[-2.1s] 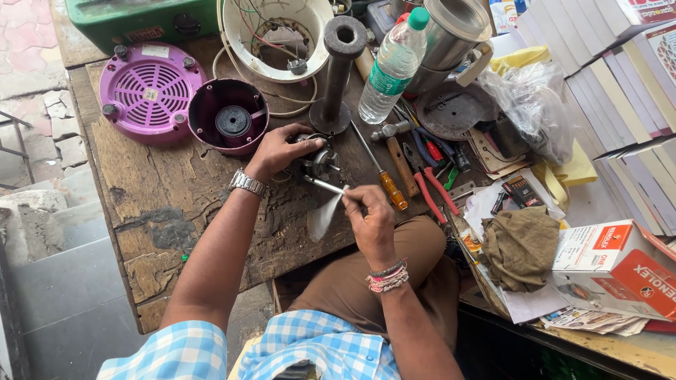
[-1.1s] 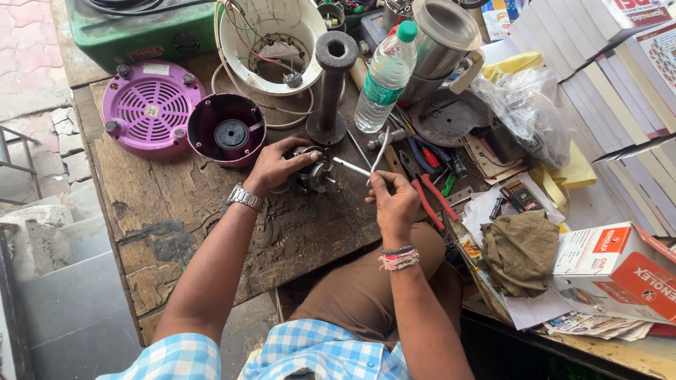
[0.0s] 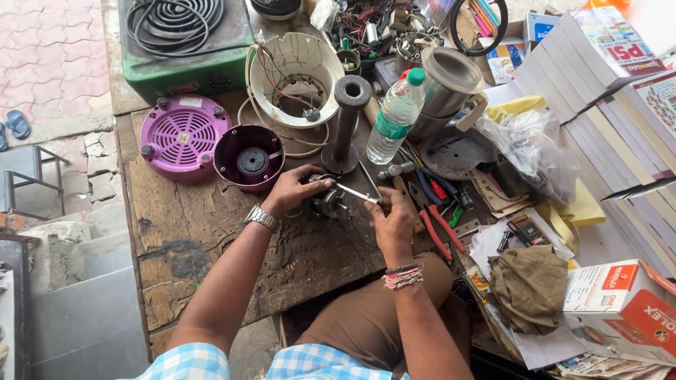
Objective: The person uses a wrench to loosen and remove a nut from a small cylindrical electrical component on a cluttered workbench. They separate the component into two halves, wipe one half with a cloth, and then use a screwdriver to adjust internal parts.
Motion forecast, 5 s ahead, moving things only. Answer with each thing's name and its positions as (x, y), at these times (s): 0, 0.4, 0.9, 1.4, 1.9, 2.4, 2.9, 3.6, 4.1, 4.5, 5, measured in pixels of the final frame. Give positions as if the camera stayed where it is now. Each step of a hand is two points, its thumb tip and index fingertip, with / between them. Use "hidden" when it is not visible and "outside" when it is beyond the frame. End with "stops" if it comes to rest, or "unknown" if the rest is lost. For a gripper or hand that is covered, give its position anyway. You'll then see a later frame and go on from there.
metal T-handle socket wrench: (361, 195) (361, 197) (361, 194) (360, 201) (360, 197) (359, 199) (359, 202) (362, 195) (363, 199) (364, 200) (377, 208)
right hand: (368, 202)/(378, 192) (371, 202)/(377, 196) (373, 198)/(374, 197) (371, 202)/(372, 210) (369, 204)/(373, 201) (369, 203)/(373, 201) (370, 204)/(374, 201) (374, 200)/(378, 197) (369, 209)/(374, 197) (368, 204)/(370, 196) (385, 216)/(390, 213)

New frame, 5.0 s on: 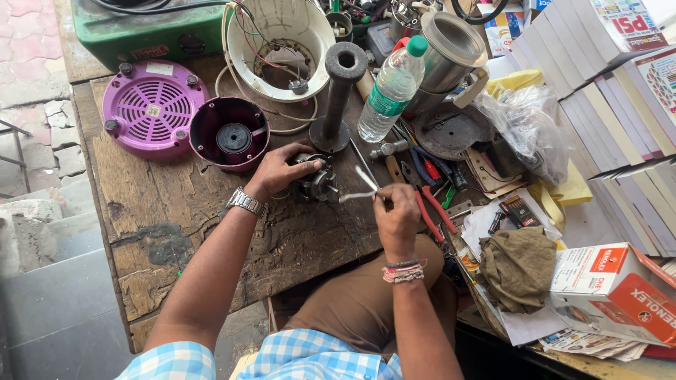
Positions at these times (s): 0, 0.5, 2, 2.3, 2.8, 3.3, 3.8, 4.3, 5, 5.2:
metal T-handle socket wrench: (369, 187) (356, 230) stops
small cylindrical electric motor: (313, 176) (312, 175) (312, 175) (312, 175) (311, 178) (310, 180) (313, 186) stops
round metal motor end bracket: (322, 184) (320, 184) (323, 183) (323, 182) (321, 186) (320, 188) (327, 195) (322, 200) (319, 200) (318, 195)
left hand: (319, 168)/(310, 151) (316, 166)/(308, 151) (318, 164)/(311, 150) (317, 165)/(309, 149) (317, 169)/(309, 151) (316, 172)/(310, 153) (323, 196)/(311, 162) (316, 206)/(310, 165) (306, 183)/(310, 163) (300, 165)/(308, 160)
right hand: (376, 194)/(381, 192) (335, 166)/(336, 164) (330, 157)/(339, 170) (329, 160)/(335, 170) (340, 173)/(345, 183) (339, 174)/(345, 180) (343, 187)/(348, 195) (341, 194)/(343, 203) (341, 196)/(340, 201) (340, 194)/(344, 192)

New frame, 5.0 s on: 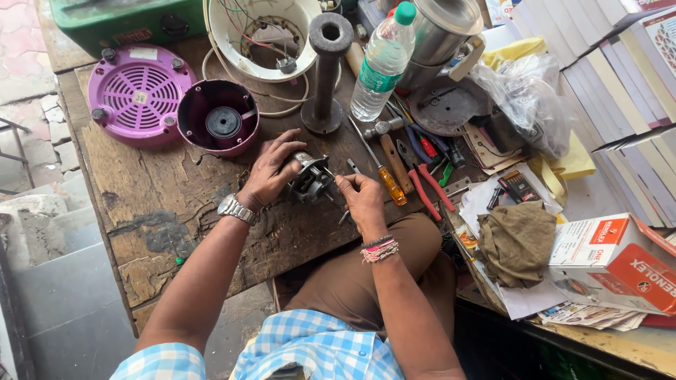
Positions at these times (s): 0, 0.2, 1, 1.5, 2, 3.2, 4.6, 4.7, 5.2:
small cylindrical electric motor: (305, 174) (305, 171) (306, 162) (305, 160) (306, 161) (305, 171) stops
round metal motor end bracket: (315, 183) (315, 177) (317, 166) (316, 165) (316, 165) (314, 177) (321, 181) stops
left hand: (301, 166)/(304, 145) (294, 148)/(303, 142) (294, 133)/(302, 135) (293, 132)/(301, 134) (293, 131)/(302, 134) (293, 147)/(301, 142) stops
right hand: (338, 178)/(337, 183) (337, 176)/(340, 173) (297, 188)/(312, 211) (304, 188)/(316, 208) (303, 189)/(322, 214) (325, 162)/(333, 164) (342, 174)/(349, 176) (337, 173)/(348, 169) (304, 198)/(333, 154)

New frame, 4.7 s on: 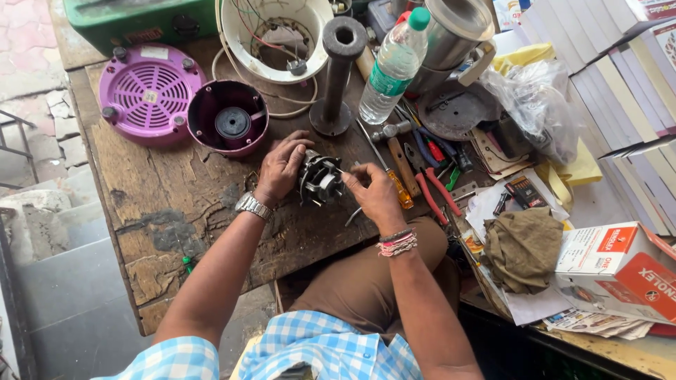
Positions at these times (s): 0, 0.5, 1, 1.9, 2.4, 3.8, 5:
round metal motor end bracket: (325, 183) (327, 180) (328, 183) (329, 185) (326, 185) (392, 176) (387, 176)
right hand: (343, 175)/(354, 171) (310, 200)/(340, 156) (322, 198)/(340, 168) (323, 207)/(352, 165) (321, 206)/(352, 166) (391, 187)/(419, 172) (404, 183)/(399, 169)

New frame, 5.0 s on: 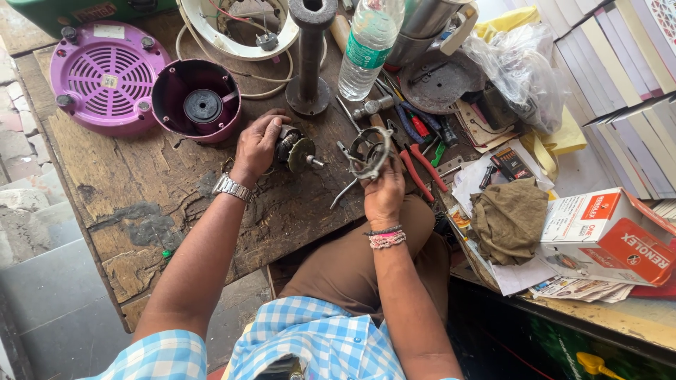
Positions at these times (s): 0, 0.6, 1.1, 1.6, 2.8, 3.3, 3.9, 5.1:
round metal motor end bracket: (371, 153) (359, 133) stops
small dark shaft washer: (309, 159) (311, 161) (313, 159) (320, 162) (345, 167) (320, 202) hidden hidden
left hand: (278, 120)/(287, 120) (279, 121)/(288, 121) (280, 120)/(289, 120) (281, 120)/(290, 121) (281, 119)/(290, 120) (280, 119)/(290, 120) (284, 123)/(283, 119) (320, 174)/(295, 129)
right hand: (389, 159)/(383, 146) (386, 131)/(390, 126) (308, 168)/(318, 150) (317, 165)/(324, 157) (339, 175)/(345, 159) (312, 207)/(320, 194) (329, 187)/(335, 178) (323, 171)/(328, 165)

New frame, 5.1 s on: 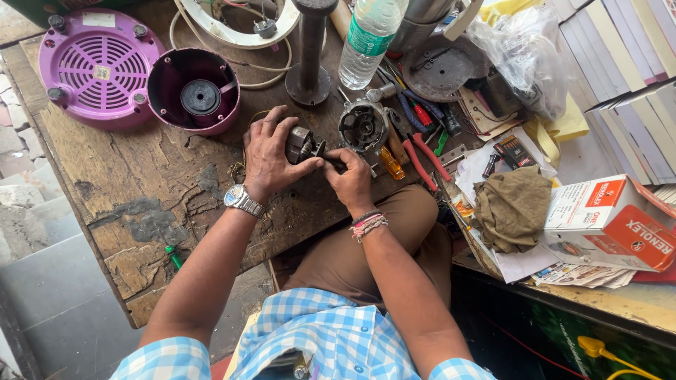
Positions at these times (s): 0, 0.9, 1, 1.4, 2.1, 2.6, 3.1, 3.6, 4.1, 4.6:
small cylindrical electric motor: (301, 146) (292, 142) (289, 142) (287, 140) (286, 135) (290, 133) (291, 134) stops
olive-brown cloth rag: (511, 210) (511, 210) (511, 210) (511, 210) (509, 199) (443, 231) (376, 190) (367, 197) (374, 198) (363, 196)
left hand: (320, 165)/(294, 120) (305, 153)/(284, 117) (303, 150)/(281, 116) (300, 150)/(279, 116) (300, 140)/(280, 114) (302, 136)/(280, 110) (306, 145)/(284, 112) (308, 151)/(286, 116) stops
right hand: (323, 162)/(328, 156) (378, 166)/(376, 158) (389, 166)/(391, 162) (453, 170)/(475, 136) (487, 211)/(502, 184) (487, 211)/(491, 210) (322, 161)/(327, 141) (319, 144)/(328, 154) (322, 160)/(318, 143) (316, 153)/(327, 158)

